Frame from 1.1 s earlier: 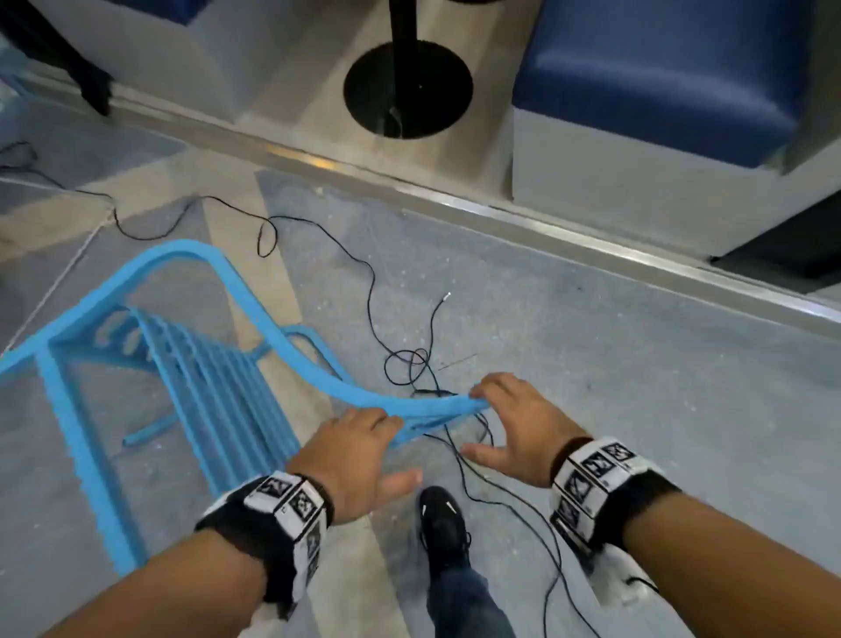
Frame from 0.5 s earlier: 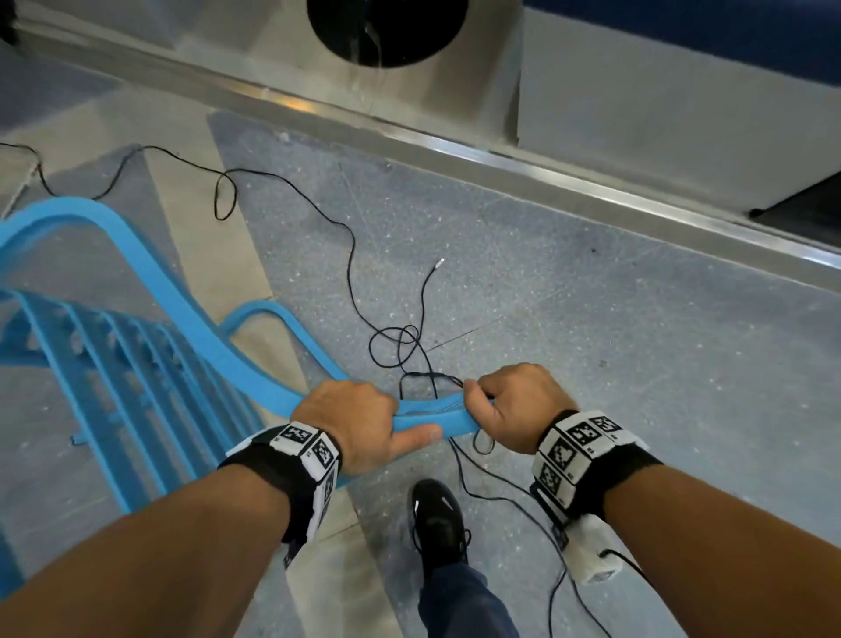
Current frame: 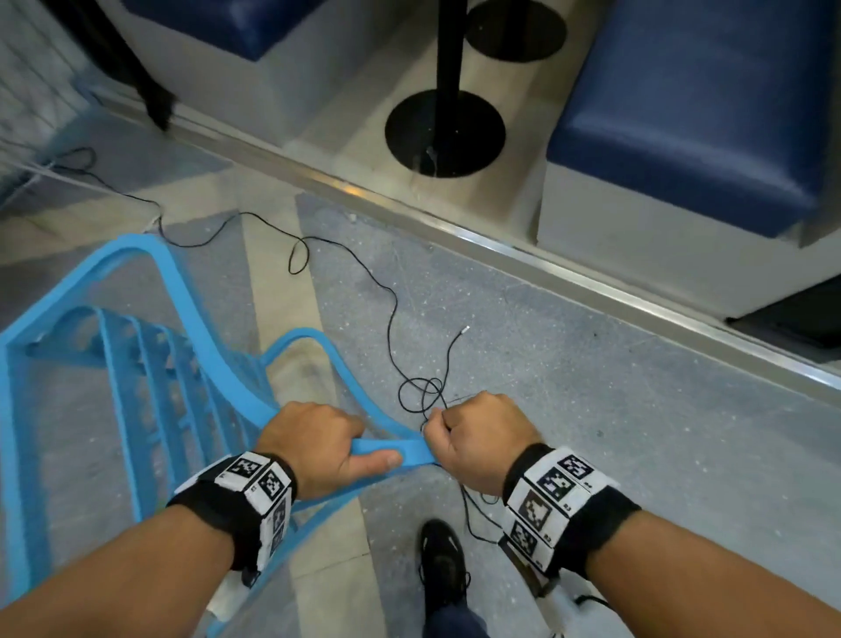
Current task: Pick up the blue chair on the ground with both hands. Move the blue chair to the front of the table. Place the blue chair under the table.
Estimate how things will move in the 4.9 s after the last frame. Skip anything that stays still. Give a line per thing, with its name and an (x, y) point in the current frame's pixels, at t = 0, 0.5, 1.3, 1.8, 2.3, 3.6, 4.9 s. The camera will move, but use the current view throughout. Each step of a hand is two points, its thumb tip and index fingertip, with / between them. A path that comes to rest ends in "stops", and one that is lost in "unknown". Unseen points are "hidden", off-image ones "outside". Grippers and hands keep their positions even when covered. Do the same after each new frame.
blue slatted armchair: (184, 401) outside outside outside outside hidden hidden
left hand: (394, 471)/(336, 454) outside unknown
right hand: (427, 412)/(451, 447) outside unknown

